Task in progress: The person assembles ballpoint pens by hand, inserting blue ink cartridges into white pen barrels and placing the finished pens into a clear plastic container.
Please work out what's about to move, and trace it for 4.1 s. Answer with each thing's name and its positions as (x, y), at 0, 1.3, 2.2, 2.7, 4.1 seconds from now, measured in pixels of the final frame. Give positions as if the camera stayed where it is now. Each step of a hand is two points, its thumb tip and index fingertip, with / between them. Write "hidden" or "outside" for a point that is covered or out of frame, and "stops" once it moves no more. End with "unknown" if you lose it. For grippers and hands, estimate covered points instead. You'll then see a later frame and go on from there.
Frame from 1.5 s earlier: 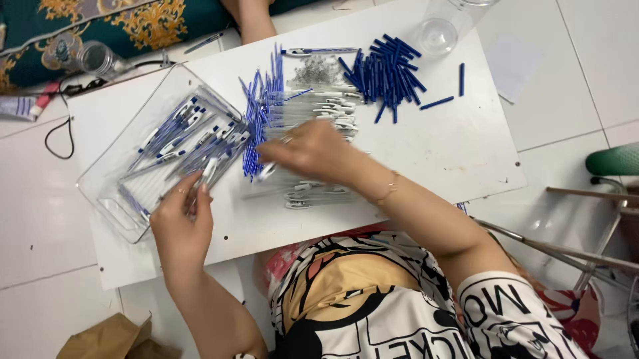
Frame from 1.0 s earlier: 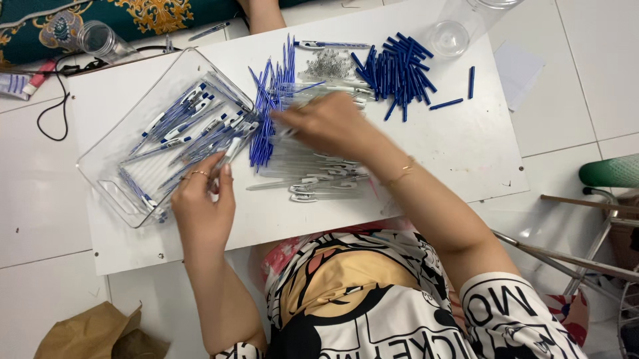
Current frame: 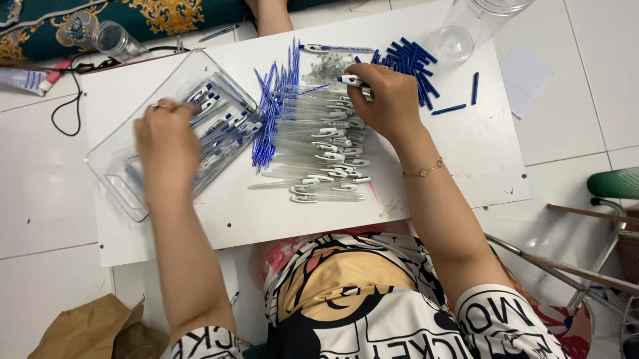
blue and white ballpoint pen: (359, 83) (349, 97) (348, 97) (382, 79) (338, 99)
clear pen with white clip: hidden hidden (152, 145) (237, 96) (281, 92)
left hand: (175, 135)/(194, 107) (185, 142)/(172, 142) (159, 135)/(152, 142) (225, 80)/(246, 96) (280, 95)/(300, 91)
right hand: (355, 80)/(347, 74) (342, 98)/(340, 91) (342, 97)/(340, 91) (414, 56)/(356, 54) (320, 100)/(313, 91)

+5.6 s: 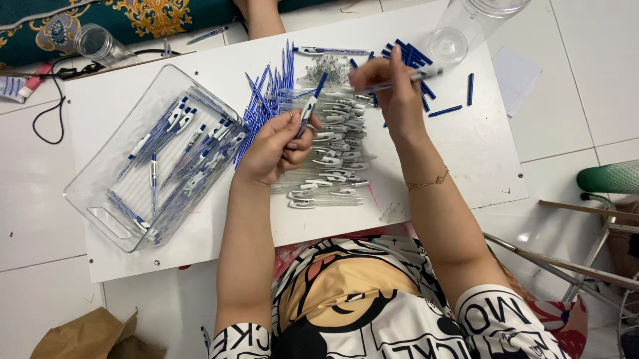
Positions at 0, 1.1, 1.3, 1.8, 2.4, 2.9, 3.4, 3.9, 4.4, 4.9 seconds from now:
blue and white ballpoint pen: (399, 81) (332, 152) (398, 87) (372, 58) (420, 62) (356, 69) (386, 55) (379, 57) (413, 44) (336, 93)
clear pen with white clip: (304, 120) (302, 107) (295, 107) (313, 115) (308, 108) (309, 75) (304, 81) (301, 82) (286, 101) (281, 138)
dark blue pen plunger: (321, 85) (312, 75) (303, 71) (348, 58) hidden hidden hidden hidden hidden hidden
blue ink cartridge: hidden hidden hidden hidden hidden hidden (353, 71) (360, 64) (386, 45) (312, 95)
left hand: (302, 118)/(318, 126) (299, 110)/(316, 112) (294, 106)/(310, 115) (312, 119)/(330, 123) (306, 108)/(320, 111) (308, 89)/(307, 91) (308, 83)/(304, 74) (304, 83)/(298, 83) (285, 105)/(283, 94) (285, 142)/(276, 141)
right hand: (395, 49)/(354, 84) (317, 117)/(321, 126) (367, 66)/(353, 79) (337, 60)/(332, 70) (400, 74)/(419, 88) (341, 54)/(335, 68) (364, 61)/(365, 68) (370, 59)/(379, 66) (402, 42)/(403, 50) (329, 98)/(320, 91)

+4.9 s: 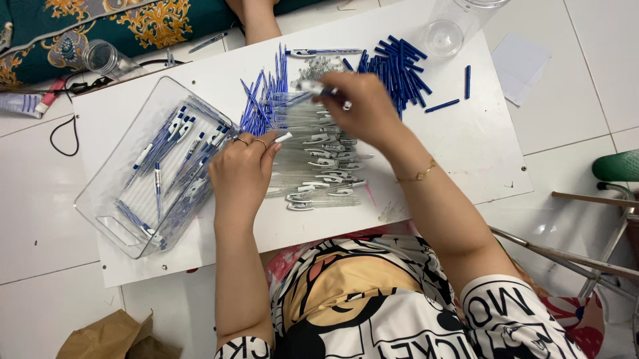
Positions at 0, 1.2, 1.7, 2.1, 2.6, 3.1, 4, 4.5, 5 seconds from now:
blue and white ballpoint pen: (329, 93) (314, 104) (356, 72) (487, 11) (467, 27) (451, 30) (439, 35) (438, 35) (428, 36)
clear pen with white clip: (277, 142) (256, 173) (262, 164) (380, 112) (342, 133) (285, 140) hidden hidden hidden
left hand: (280, 145)/(272, 144) (256, 176)/(253, 167) (262, 169)/(261, 156) (372, 119)/(381, 104) (346, 142)/(352, 132) (277, 149)/(279, 135) (305, 146)/(321, 133) (273, 130)/(270, 125) (195, 190)/(191, 193)
right hand: (323, 99)/(312, 92) (315, 103)/(295, 83) (340, 74)/(332, 74) outside/(460, 19) (451, 3)/(441, 32) (436, 13)/(427, 37) (425, 17)/(415, 41) (424, 20)/(414, 41) (414, 25)/(410, 48)

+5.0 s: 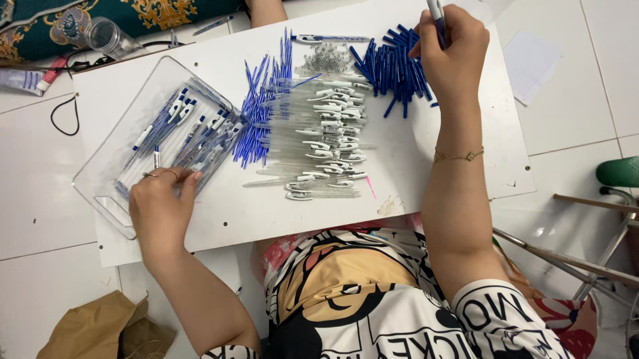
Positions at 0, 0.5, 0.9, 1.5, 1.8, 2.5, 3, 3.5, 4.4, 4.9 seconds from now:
clear plastic container: (160, 146) (151, 123) (157, 107) stops
blue and white ballpoint pen: (439, 25) (434, 25) (431, 28) (428, 27) (426, 26) (423, 29) (358, 89) (339, 100) (330, 104) (315, 129)
clear pen with white clip: hidden hidden hidden hidden hidden (161, 87) (280, 82) (276, 95) stops
left hand: (194, 174)/(191, 177) (183, 142)/(183, 148) (195, 128)/(192, 136) (198, 123)/(194, 128) (173, 101)/(162, 91) (169, 87)/(166, 93) (283, 90)/(294, 76) (266, 91)/(284, 83) (262, 92)/(295, 81) (266, 92)/(280, 73)
right hand: (426, 13)/(419, 37) (421, 17)/(419, 44) (418, 19)/(417, 46) (416, 19)/(417, 47) (415, 20)/(411, 44) (413, 24)/(414, 50) (369, 45)/(314, 77) (304, 91)/(303, 91) (298, 98)/(299, 100) (288, 114)/(294, 116)

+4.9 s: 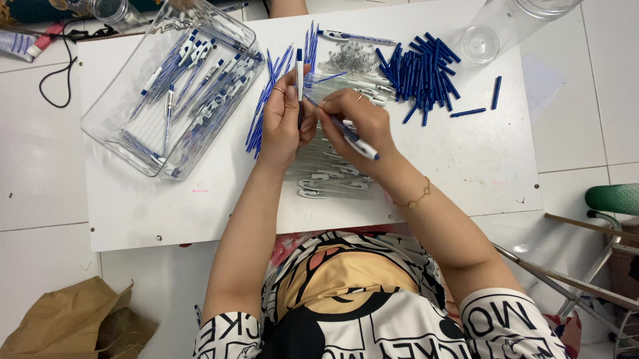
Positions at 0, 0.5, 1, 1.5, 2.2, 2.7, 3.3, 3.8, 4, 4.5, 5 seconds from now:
blue and white ballpoint pen: (344, 130) (345, 134) (395, 81) (390, 72) (370, 96) (357, 115) (392, 83) (453, 65) (450, 66) (389, 79) (392, 65)
clear pen with white clip: (300, 90) (302, 91) (324, 122) (331, 127) (305, 104) (306, 104) (328, 127) (331, 119) (329, 118) (345, 88) (309, 21)
dark blue pen plunger: hidden hidden (344, 95) (359, 92) (318, 65) (314, 62) (353, 86) hidden hidden hidden hidden
left hand: (294, 87)/(309, 69) (294, 91)/(301, 65) (321, 118)/(344, 106) (328, 119)/(353, 123) (303, 97)/(306, 111) (300, 93)/(312, 107) (326, 120)/(330, 135) (332, 116)/(336, 127) (328, 113)/(336, 128) (345, 88)/(347, 87) (345, 69)/(331, 61)
right hand: (319, 112)/(325, 114) (314, 114)/(322, 115) (376, 67)/(368, 107) (372, 62)/(378, 105) (347, 84)/(338, 91) (333, 96)/(329, 97) (369, 87)/(358, 98) (442, 58)/(453, 80) (435, 55)/(453, 85) (365, 73)/(358, 84) (379, 54)/(367, 72)

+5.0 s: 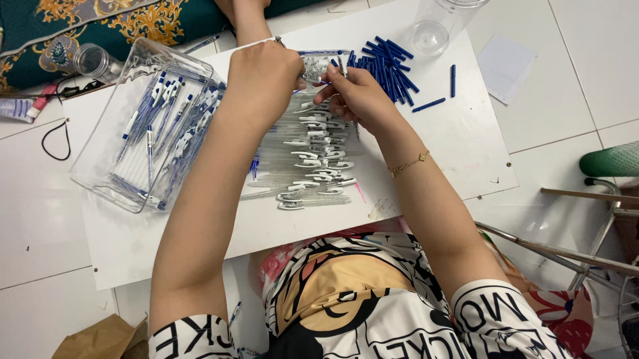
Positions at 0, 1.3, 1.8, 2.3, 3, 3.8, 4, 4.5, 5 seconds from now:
blue and white ballpoint pen: (341, 72) (367, 59) (269, 152) (259, 136) (339, 71) (332, 78) (333, 80) (351, 71) (321, 95)
clear pen with white clip: (258, 45) (242, 88) (188, 161) (218, 161) (286, 120) hidden hidden hidden hidden
blue and white ballpoint pen: hidden hidden hidden hidden hidden hidden (156, 96) (239, 72) (266, 86)
blue ink cartridge: hidden (341, 74) (257, 136) hidden hidden hidden hidden hidden hidden
left hand: (302, 83)/(286, 77) (247, 91)/(235, 93) (189, 167)/(187, 164) (222, 165)/(219, 157) (305, 136)/(304, 116) (174, 105)/(150, 101) (166, 103)/(153, 101) (242, 73)/(247, 65) (266, 94)/(269, 85)
right hand: (326, 64)/(321, 82) (359, 57)/(369, 74) (267, 135)/(267, 140) (264, 136)/(264, 128) (320, 67)/(332, 90) (315, 76)/(329, 97) (315, 76)/(337, 97) (383, 34)/(327, 76) (297, 85)/(299, 91)

